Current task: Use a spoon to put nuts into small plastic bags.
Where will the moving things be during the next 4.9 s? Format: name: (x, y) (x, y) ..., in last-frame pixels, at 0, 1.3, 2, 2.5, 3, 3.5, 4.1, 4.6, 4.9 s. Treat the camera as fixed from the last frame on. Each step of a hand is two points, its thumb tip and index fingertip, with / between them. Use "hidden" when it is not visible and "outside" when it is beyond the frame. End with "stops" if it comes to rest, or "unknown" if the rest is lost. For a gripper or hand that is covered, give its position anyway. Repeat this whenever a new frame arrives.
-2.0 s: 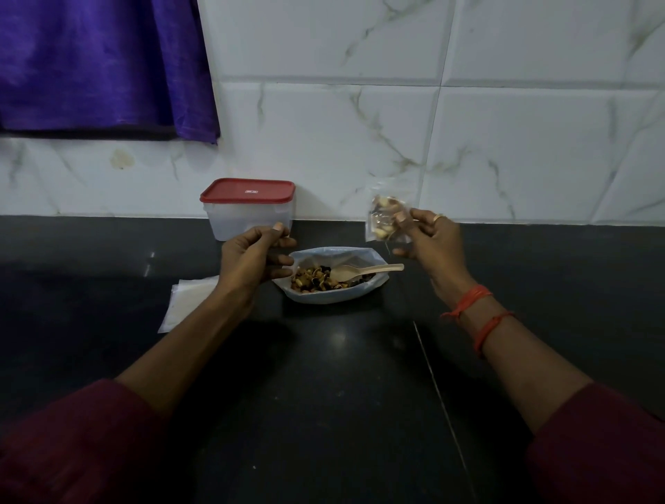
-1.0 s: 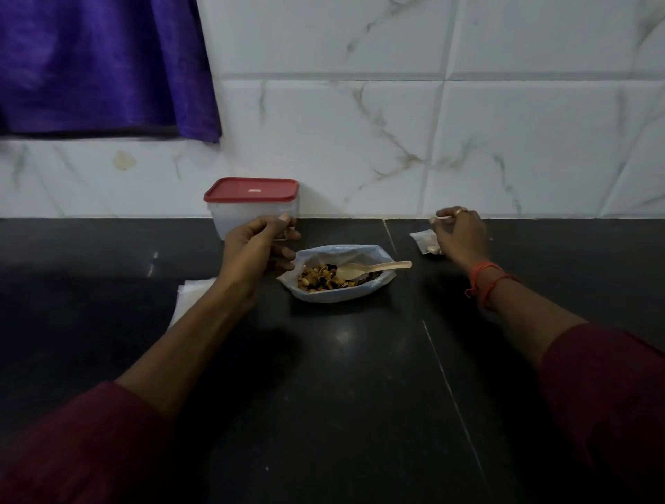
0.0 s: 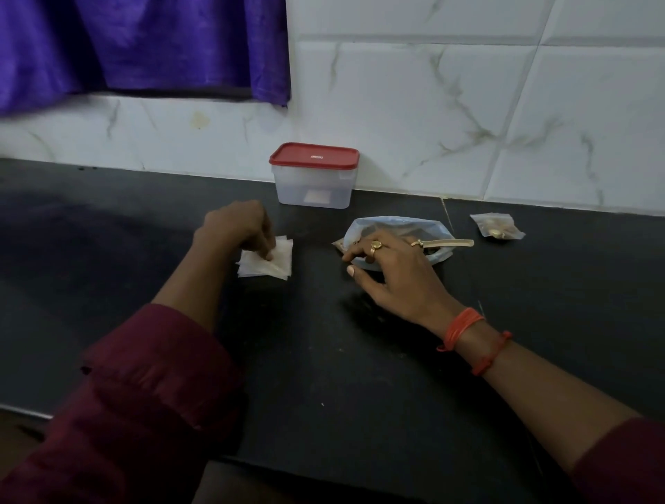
small clear zip bag: (266, 260) (381, 211) (415, 227) (402, 206) (414, 205) (401, 216) (410, 224) (402, 226) (398, 231)
left hand: (269, 260)/(271, 249) (373, 221)/(371, 213) (383, 223)/(379, 226) (388, 224)/(378, 210) (393, 225)/(388, 212) (390, 235)/(375, 213) (369, 213)/(364, 190) (371, 204)/(362, 187) (403, 263)/(400, 196)
right hand: (352, 267)/(349, 257) (378, 231)/(387, 222) (420, 214)/(425, 199) (383, 235)/(393, 217) (395, 225)/(402, 225) (420, 228)/(403, 224) (431, 224)/(412, 217) (411, 236)/(397, 219) (390, 239)/(394, 231)

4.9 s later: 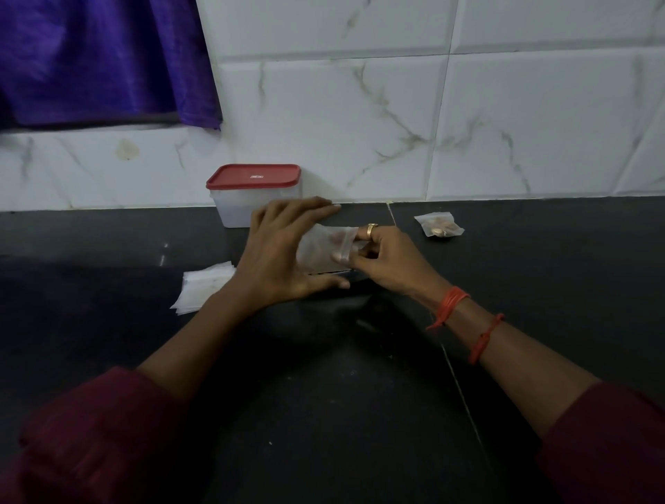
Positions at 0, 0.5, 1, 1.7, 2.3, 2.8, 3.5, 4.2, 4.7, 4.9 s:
small clear zip bag: (325, 248) (315, 237) (298, 232) (300, 239) (306, 243) (305, 244) (309, 247) (299, 236) stops
small beige spoon: (406, 248) (406, 248) (375, 249) (379, 242) (381, 246) (380, 241) (351, 227) (369, 208) (369, 241) (375, 243)
left hand: (345, 276)/(334, 209) (332, 256)/(321, 209) (323, 246)/(297, 208) (320, 250)/(304, 217) (323, 251)/(312, 221) (326, 257)/(311, 220) (333, 262)/(317, 223) (318, 247)/(299, 213) stops
right hand: (331, 254)/(336, 244) (357, 221)/(349, 223) (382, 241)/(392, 233) (378, 215)/(386, 226) (397, 218)/(387, 240) (398, 221)/(385, 238) (366, 209)/(354, 221) (389, 194)/(383, 200) (375, 230)/(371, 228) (383, 224)/(380, 231)

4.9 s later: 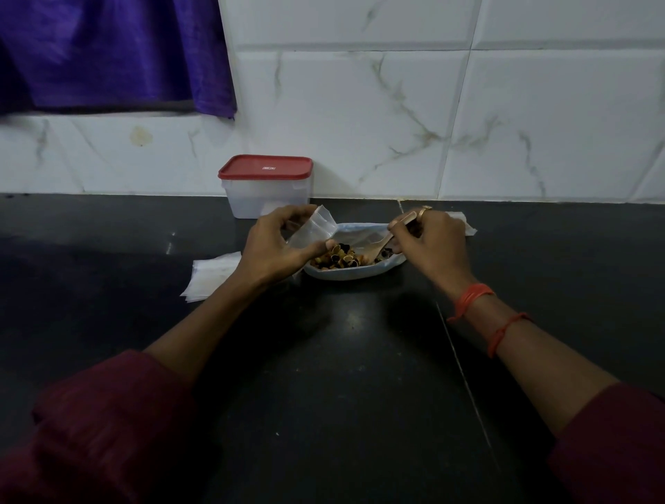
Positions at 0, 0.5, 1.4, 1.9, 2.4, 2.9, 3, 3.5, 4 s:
small clear zip bag: (313, 230) (315, 231) (317, 241) (313, 234) (300, 214) (306, 221) (309, 222) (310, 223) (312, 227)
small beige spoon: (388, 239) (370, 247) (373, 231) (351, 222) (377, 232) (367, 243) (371, 241) (366, 246) (368, 251)
left hand: (329, 242)/(312, 207) (331, 245)/(315, 208) (337, 257)/(320, 219) (332, 250)/(317, 210) (312, 218)/(289, 189) (320, 227)/(300, 192) (321, 230)/(302, 193) (325, 232)/(307, 195) (327, 238)/(309, 201)
right hand: (396, 220)/(392, 228) (384, 236)/(380, 244) (397, 225)/(385, 226) (360, 230)/(355, 218) (384, 226)/(377, 222) (372, 242)/(364, 232) (377, 237)/(371, 232) (369, 244)/(365, 249) (384, 238)/(378, 241)

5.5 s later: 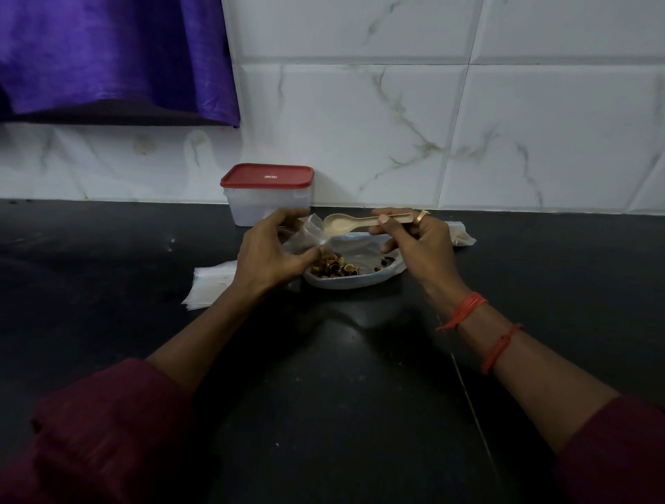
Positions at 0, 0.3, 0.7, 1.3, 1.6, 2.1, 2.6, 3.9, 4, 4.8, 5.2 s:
small clear zip bag: (304, 238) (303, 226) (306, 238) (310, 241) (310, 241) (315, 247) (317, 244) (313, 237) (314, 238) (315, 244) (316, 244)
small beige spoon: (364, 221) (382, 236) (382, 251) (367, 260) (369, 258) (382, 243) (355, 236) (375, 250) (375, 250) (391, 251) (379, 242)
left hand: (325, 247)/(305, 209) (314, 230)/(291, 200) (319, 239)/(299, 211) (324, 247)/(308, 218) (324, 246)/(307, 216) (333, 260)/(316, 223) (339, 257)/(320, 215) (328, 245)/(311, 207) (328, 247)/(311, 209) (327, 255)/(311, 216) (325, 254)/(310, 231)
right hand: (384, 217)/(378, 212) (399, 223)/(390, 223) (389, 232)/(386, 243) (383, 252)/(377, 257) (388, 251)/(379, 255) (409, 236)/(395, 238) (366, 232)/(357, 229) (382, 244)/(380, 248) (383, 240)/(384, 245) (399, 213)/(396, 243) (388, 212)/(381, 232)

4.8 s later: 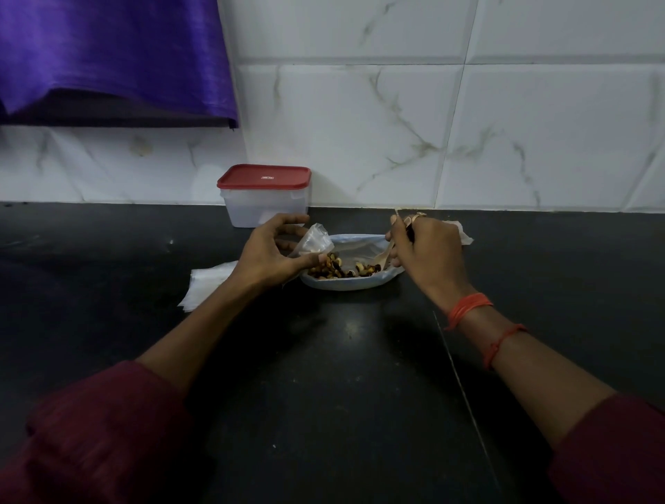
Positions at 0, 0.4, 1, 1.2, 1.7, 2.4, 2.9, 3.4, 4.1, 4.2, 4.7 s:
small beige spoon: (388, 251) (376, 242) (361, 261) (359, 262) (377, 246) (374, 252) (372, 229) (346, 228) (368, 248) (364, 251) hidden
left hand: (323, 256)/(307, 217) (322, 254)/(307, 232) (321, 252)/(307, 230) (322, 253)/(309, 231) (321, 257)/(312, 233) (321, 252)/(309, 227) (325, 257)/(315, 226) (322, 253)/(312, 223) (320, 240)/(299, 199) (323, 243)/(304, 199) (339, 246)/(315, 203)
right hand: (395, 213)/(393, 243) (385, 212)/(378, 232) (362, 239)/(361, 251) (361, 247)/(360, 246) (385, 229)/(380, 232) (393, 237)/(380, 245) (403, 213)/(385, 221) (363, 222)/(352, 220) (377, 235)/(372, 234) (373, 246)/(367, 242) (343, 239)/(341, 220)

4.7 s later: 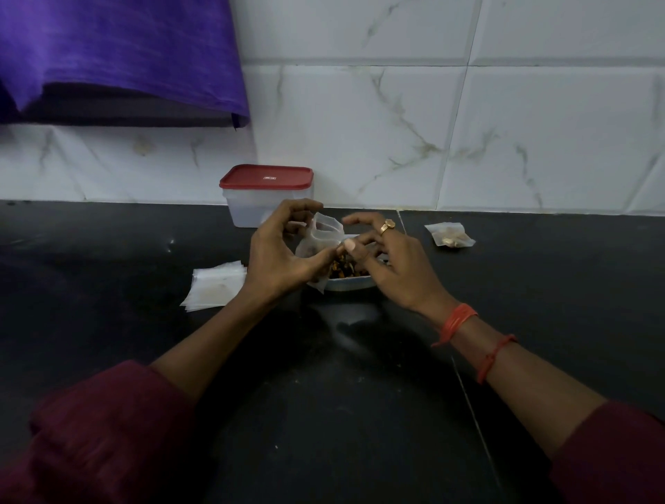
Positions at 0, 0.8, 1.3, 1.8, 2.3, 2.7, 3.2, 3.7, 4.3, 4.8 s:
small clear zip bag: (319, 244) (355, 274) (356, 275) (356, 279) (352, 278) (351, 273) (347, 270) (346, 269) (354, 275) (358, 275)
left hand: (342, 246)/(318, 204) (337, 258)/(335, 250) (347, 252)/(343, 250) (348, 253)/(344, 251) (345, 249)/(340, 247) (342, 247)/(337, 245) (336, 243)/(331, 244) (333, 239)/(328, 240) (346, 251)/(341, 248) (344, 247)/(338, 247)
right hand: (346, 240)/(344, 221) (362, 254)/(369, 238) (353, 255)/(355, 246) (355, 257)/(356, 252) (351, 255)/(352, 250) (353, 249)/(355, 249) (356, 247)/(359, 247) (360, 248)/(368, 249) (351, 248)/(351, 240) (360, 249)/(367, 251)

